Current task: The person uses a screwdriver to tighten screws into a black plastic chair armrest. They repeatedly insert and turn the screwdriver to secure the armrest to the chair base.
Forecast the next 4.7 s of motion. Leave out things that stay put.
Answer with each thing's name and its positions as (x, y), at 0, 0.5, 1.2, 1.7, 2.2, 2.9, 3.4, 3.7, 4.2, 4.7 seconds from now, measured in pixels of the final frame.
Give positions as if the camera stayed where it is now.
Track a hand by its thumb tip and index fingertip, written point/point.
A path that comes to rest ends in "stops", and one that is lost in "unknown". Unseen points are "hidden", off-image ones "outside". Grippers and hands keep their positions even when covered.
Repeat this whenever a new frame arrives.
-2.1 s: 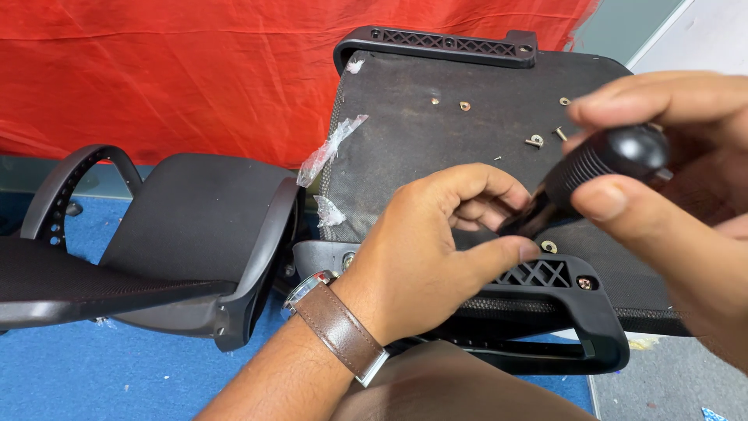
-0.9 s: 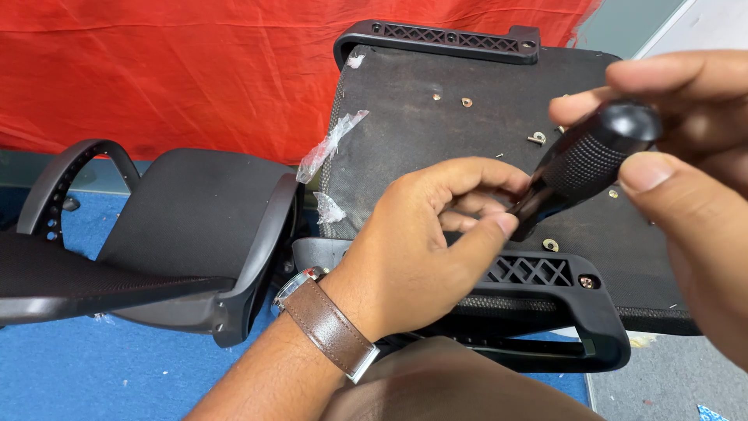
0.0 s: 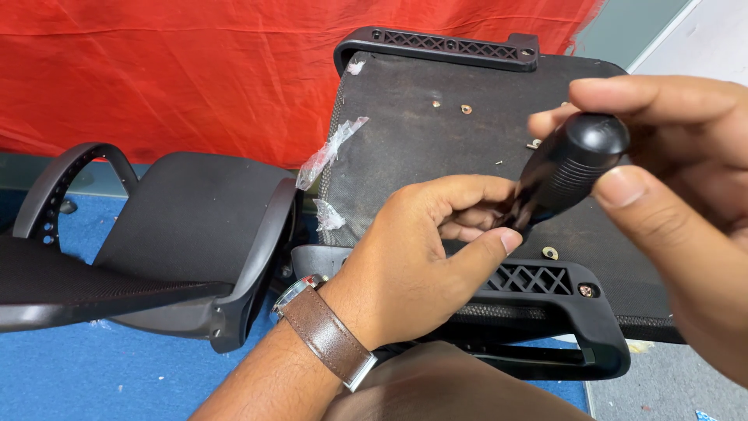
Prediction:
black screwdriver: (563, 172) (570, 176) (584, 178) (573, 172) (575, 176) (589, 187) (575, 178) (581, 178) stops
left hand: (514, 241)/(524, 196) (514, 240)/(529, 200) (519, 242)/(536, 206) (511, 238)/(541, 196) (505, 241)/(526, 205) (533, 257)/(540, 211) (519, 250)/(533, 202) (534, 261)/(525, 219) (546, 262)/(536, 215) (545, 256)/(550, 202)
right hand: (600, 178)/(595, 103) (605, 185)/(596, 108) (588, 186)/(587, 106) (607, 192)/(613, 110) (611, 185)/(608, 105) (610, 183)/(608, 112) (622, 166)/(612, 109) (606, 173)/(613, 103) (589, 192)/(603, 112) (595, 188)/(612, 104)

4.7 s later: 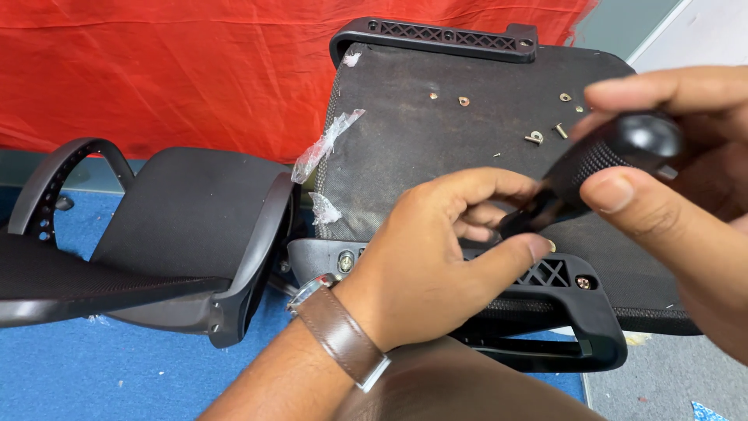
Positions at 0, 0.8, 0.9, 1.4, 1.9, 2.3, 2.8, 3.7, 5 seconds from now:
black screwdriver: (587, 172) (563, 177) (568, 168) (558, 162) (571, 162) (569, 162) (570, 164) (551, 153) (566, 157)
left hand: (546, 249)/(550, 195) (537, 253)/(521, 211) (547, 245)/(549, 192) (527, 242)/(536, 193) (516, 236)/(533, 190) (529, 242)/(544, 194) (536, 237)/(548, 194) (538, 231)/(539, 192) (559, 224)/(561, 178)
right hand: (597, 180)/(615, 94) (565, 202)/(573, 111) (578, 191)/(576, 101) (593, 179)/(576, 91) (611, 174)/(603, 95) (605, 177)/(600, 94) (609, 174)/(597, 95) (581, 173)/(582, 88) (618, 150)/(609, 77)

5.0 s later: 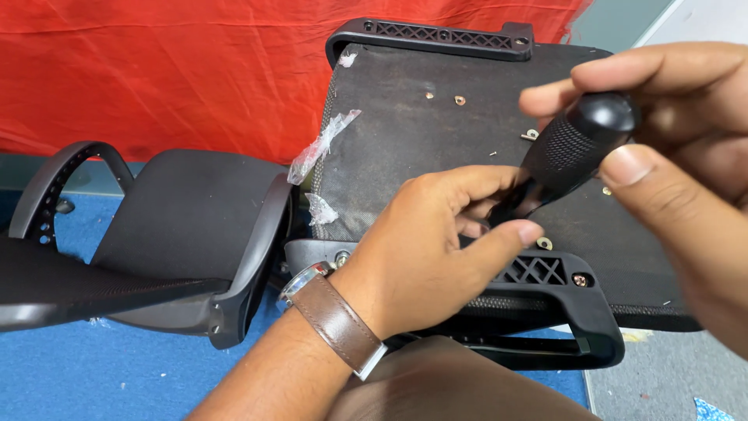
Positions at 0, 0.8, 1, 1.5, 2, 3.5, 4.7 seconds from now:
black screwdriver: (563, 158) (570, 163) (567, 168) (572, 162) (575, 170) (583, 169) (565, 165)
left hand: (557, 226)/(559, 179) (559, 241)/(537, 204) (550, 251)/(528, 216) (564, 251)/(527, 208) (561, 253)/(517, 221) (557, 248)/(549, 204) (565, 267)/(532, 239)
right hand: (615, 151)/(605, 77) (605, 165)/(610, 81) (590, 183)/(600, 90) (571, 183)/(597, 81) (576, 177)/(601, 86) (619, 176)/(620, 93) (591, 183)/(595, 84)

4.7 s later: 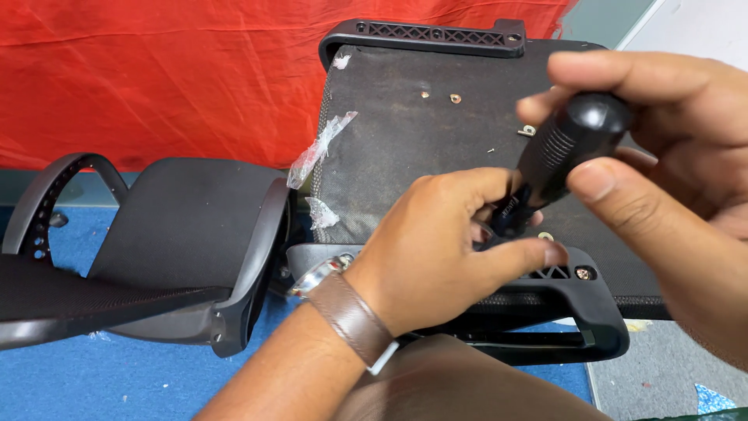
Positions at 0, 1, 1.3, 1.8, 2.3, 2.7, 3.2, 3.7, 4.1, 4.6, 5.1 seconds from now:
black screwdriver: (556, 159) (573, 155) (578, 153) (543, 136) (556, 134) (570, 152) (583, 163) (545, 170) (548, 179) (567, 180) (570, 178)
left hand: (559, 259)/(526, 233) (553, 237)/(553, 195) (556, 242)/(545, 203) (547, 233)/(496, 202) (536, 230)/(526, 195) (542, 241)/(541, 205) (557, 260)/(551, 222) (539, 241)/(540, 228) (553, 245)/(554, 232) (557, 266)/(530, 214) (560, 263)/(531, 219)
right hand: (581, 176)/(582, 79) (585, 181)/(597, 54) (545, 181)/(566, 85) (550, 180)/(566, 76) (569, 180)/(578, 90) (557, 194)/(571, 116) (583, 197)/(594, 110) (574, 194)/(584, 107) (575, 192)/(568, 116) (581, 192)/(605, 99) (589, 185)/(606, 97)

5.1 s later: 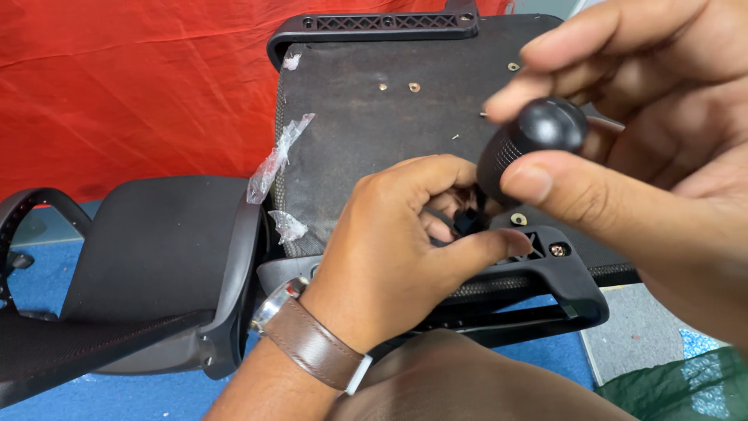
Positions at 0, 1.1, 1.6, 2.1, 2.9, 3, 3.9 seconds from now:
black screwdriver: (517, 160) (497, 150) (506, 150) (522, 135) (521, 133) (523, 133) (518, 139)
left hand: (521, 247)/(489, 205) (488, 234)/(492, 195) (491, 225)/(496, 181) (464, 212)/(482, 171) (486, 222)/(480, 175) (469, 219)/(481, 176) (501, 231)/(475, 178)
right hand: (533, 167)/(536, 74) (535, 168)/(513, 81) (543, 153)/(514, 80) (559, 125)/(520, 65) (556, 114)/(525, 72) (563, 118)/(518, 69) (549, 152)/(541, 66)

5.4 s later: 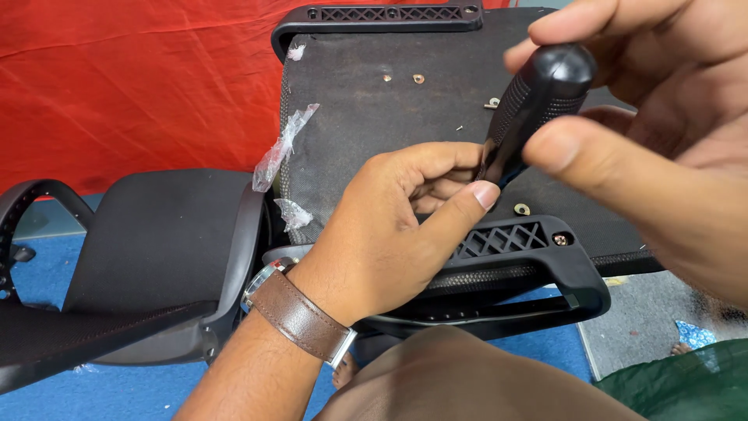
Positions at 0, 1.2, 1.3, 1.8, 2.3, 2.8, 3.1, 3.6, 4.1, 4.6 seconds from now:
black screwdriver: (528, 117) (524, 128) (528, 133) (540, 135) (537, 130) (532, 122) (541, 125) (535, 120) (533, 128) (528, 129)
left hand: (492, 196)/(504, 161) (489, 211)/(496, 173) (493, 213)/(502, 172) (484, 206)/(496, 168) (482, 208)/(490, 175) (479, 202)/(486, 156) (478, 204)/(490, 163) (474, 199)/(493, 160) (467, 206)/(482, 165) (472, 205)/(483, 163)
right hand: (542, 132)/(550, 42) (533, 152)/(540, 57) (532, 152)/(532, 60) (555, 150)/(547, 56) (542, 140)/(551, 54) (544, 136)/(538, 55) (563, 111)/(551, 49) (589, 94)/(554, 49) (594, 100)/(555, 50) (577, 114)/(561, 54)

